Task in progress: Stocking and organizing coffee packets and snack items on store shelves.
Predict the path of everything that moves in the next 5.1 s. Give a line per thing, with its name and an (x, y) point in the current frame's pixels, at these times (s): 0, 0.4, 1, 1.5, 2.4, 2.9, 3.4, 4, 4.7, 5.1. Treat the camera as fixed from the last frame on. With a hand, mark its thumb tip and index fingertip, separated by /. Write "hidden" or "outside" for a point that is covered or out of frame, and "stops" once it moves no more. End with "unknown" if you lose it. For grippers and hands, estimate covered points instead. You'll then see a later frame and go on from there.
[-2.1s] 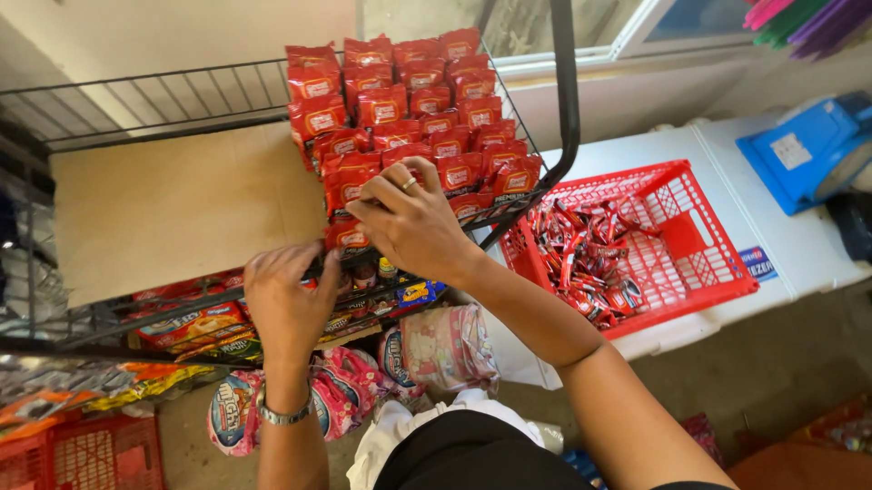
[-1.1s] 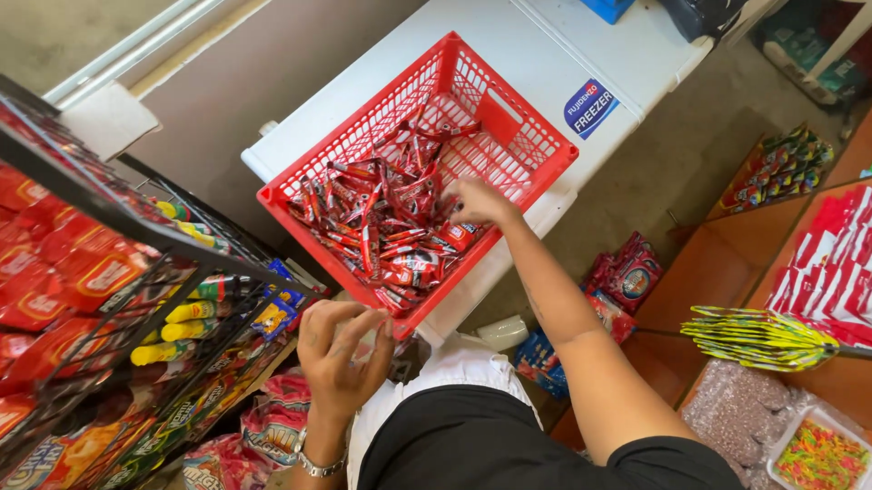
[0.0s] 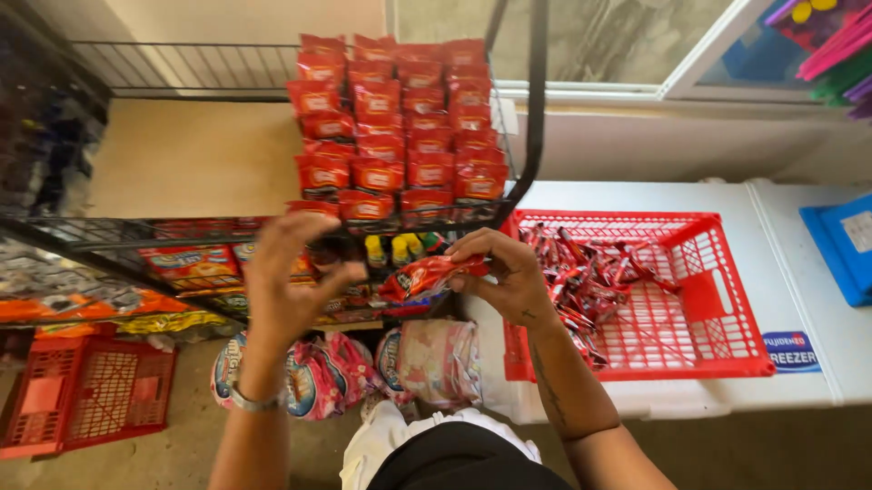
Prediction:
red Great Taste coffee packet: (424, 278) (329, 229) (283, 191) (288, 190) (320, 207) stops
red Great Taste coffee packet: hidden hidden hidden hidden hidden hidden (562, 334) (603, 350) (655, 304) (455, 305)
left hand: (363, 268)/(331, 223) (301, 193)/(294, 179) (297, 152)/(292, 152) (307, 198)/(277, 166) (281, 52)/(334, 61) (239, 92)/(276, 88) (476, 253)/(471, 217) (597, 353)/(604, 330) (614, 330)/(597, 296) (470, 309)/(471, 294)
right hand: (449, 288)/(451, 263) (369, 240)/(376, 215) (288, 191)/(291, 170) (299, 190)/(306, 159) (361, 95)/(346, 78) (452, 161)/(447, 145) (674, 301)/(669, 294) (598, 328)/(603, 324) (656, 300)/(662, 302) (497, 320)/(509, 295)

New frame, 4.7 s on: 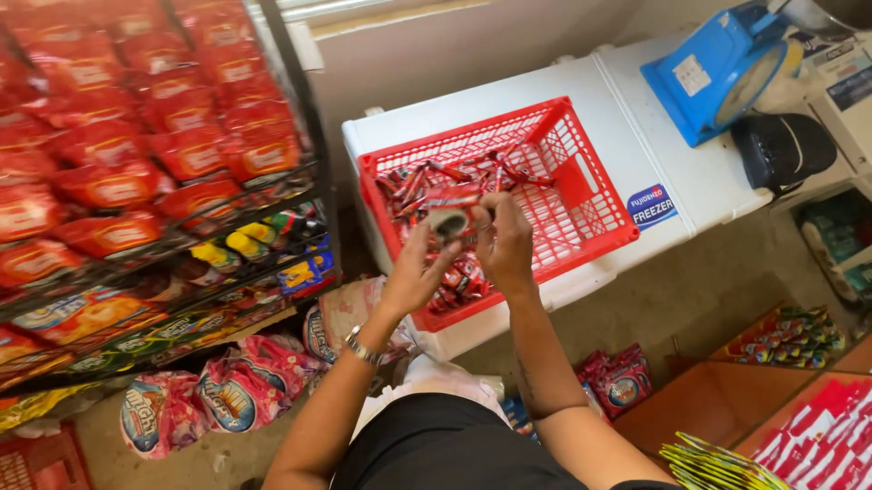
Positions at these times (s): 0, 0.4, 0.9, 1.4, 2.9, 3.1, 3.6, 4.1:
red Great Taste coffee packet: (452, 218) (193, 314) outside outside hidden hidden hidden hidden
left hand: (454, 247)/(434, 218) (287, 287)/(290, 268) outside outside (337, 303)/(333, 296) (422, 302)/(422, 294) (451, 275)/(449, 273) (451, 280)/(449, 281)
right hand: (477, 206)/(486, 205) (284, 300)/(295, 266) outside outside (473, 232)/(466, 237) (429, 286)/(437, 254) (503, 235)/(503, 200) (464, 278)/(453, 235)

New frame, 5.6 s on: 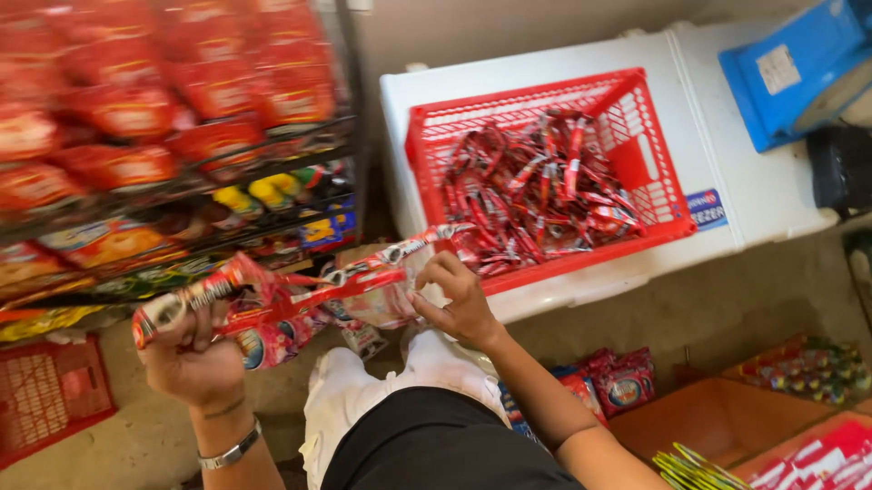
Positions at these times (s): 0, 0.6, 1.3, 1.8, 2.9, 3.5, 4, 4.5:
strip of red Nescafe sachets: (307, 289) (83, 368) (100, 416) (122, 442) (121, 368) (208, 315) (231, 310) (183, 327)
left hand: (184, 327)/(192, 344) (40, 446)/(45, 439) (74, 428)/(65, 408) outside (143, 378)/(78, 337) (221, 331)/(218, 322) (226, 362)/(231, 348) (262, 325)/(226, 286)
right hand: (408, 300)/(415, 284) (216, 374)/(226, 371) (228, 381)/(234, 380) (364, 351)/(369, 340) (140, 332)/(176, 326) (181, 276)/(226, 278) (245, 250)/(292, 253) (113, 302)/(173, 290)

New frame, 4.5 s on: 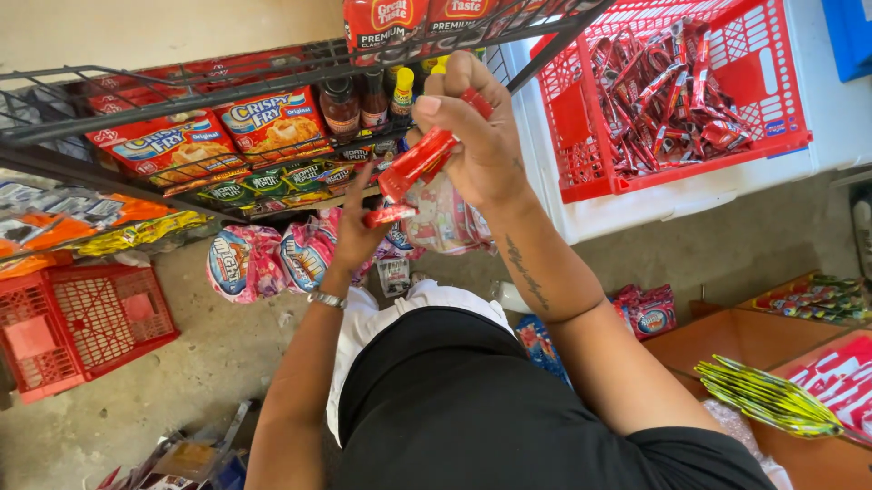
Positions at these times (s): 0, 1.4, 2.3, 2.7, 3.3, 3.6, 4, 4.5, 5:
strip of red Nescafe sachets: (413, 169) (335, 162) outside outside outside (93, 35) stops
strip of red Nescafe sachets: hidden hidden hidden hidden hidden hidden hidden (614, 113) (566, 115)
left hand: (395, 215)/(370, 170) (315, 109)/(300, 107) (5, 6)/(7, 32) (49, 16)/(47, 42) (77, 31)/(84, 69) (211, 70)/(203, 94) (496, 183)/(486, 188) (551, 206)/(547, 201) (449, 171)/(452, 170)
right hand: (429, 102)/(473, 101) (325, 258)/(319, 161) outside outside (52, 13)/(99, 10) (226, 111)/(212, 70) (597, 144)/(597, 132) (574, 133)/(588, 108) (495, 255)/(496, 249)

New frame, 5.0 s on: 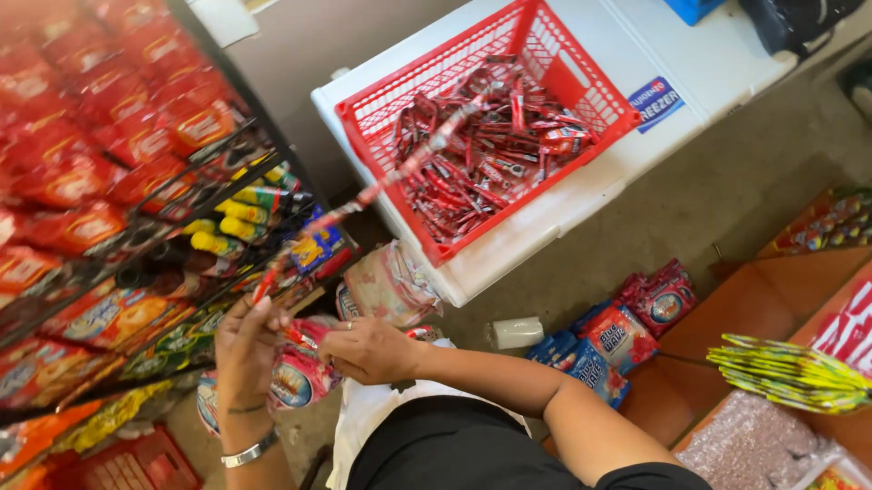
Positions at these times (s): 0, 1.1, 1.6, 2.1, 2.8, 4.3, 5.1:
strip of red Nescafe sachets: (357, 204) hidden (84, 459) (137, 443) outside outside hidden
left hand: (264, 304)/(271, 300) (112, 463)/(48, 411) outside outside (70, 402)/(55, 399) outside (273, 328)/(256, 319)
right hand: (333, 363)/(326, 360) (210, 422)/(158, 366) (181, 440)/(188, 419) (177, 375)/(199, 365) outside outside (347, 221)/(348, 211)

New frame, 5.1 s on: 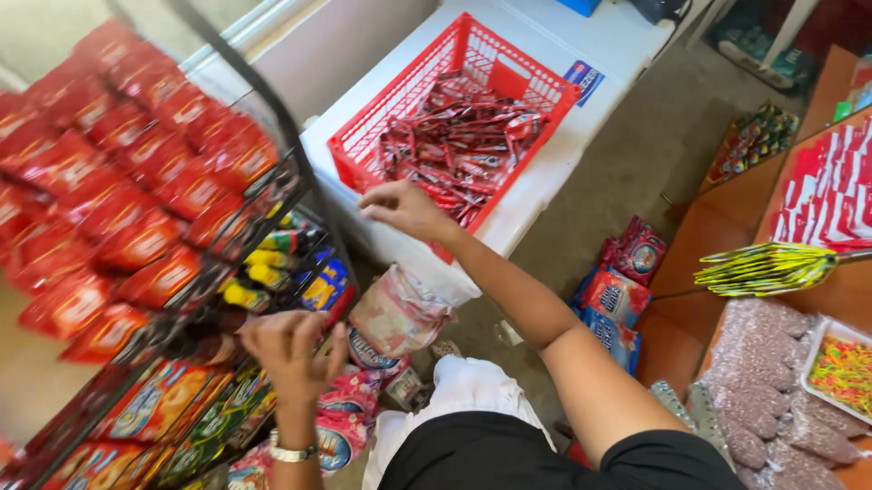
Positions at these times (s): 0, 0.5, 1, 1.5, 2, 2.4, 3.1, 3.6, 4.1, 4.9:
strip of red Nescafe sachets: hidden (419, 199) (381, 280) (313, 349) outside outside outside outside outside outside
left hand: (336, 325)/(320, 318) (403, 290)/(391, 271) (362, 288)/(347, 295) (220, 417)/(218, 410) outside outside outside outside outside outside
right hand: (365, 216)/(360, 209) (417, 222)/(416, 218) (470, 295)/(468, 290) (429, 242)/(424, 245) (347, 331)/(350, 331) (341, 342)/(349, 346) (294, 319)/(294, 317) outside outside outside

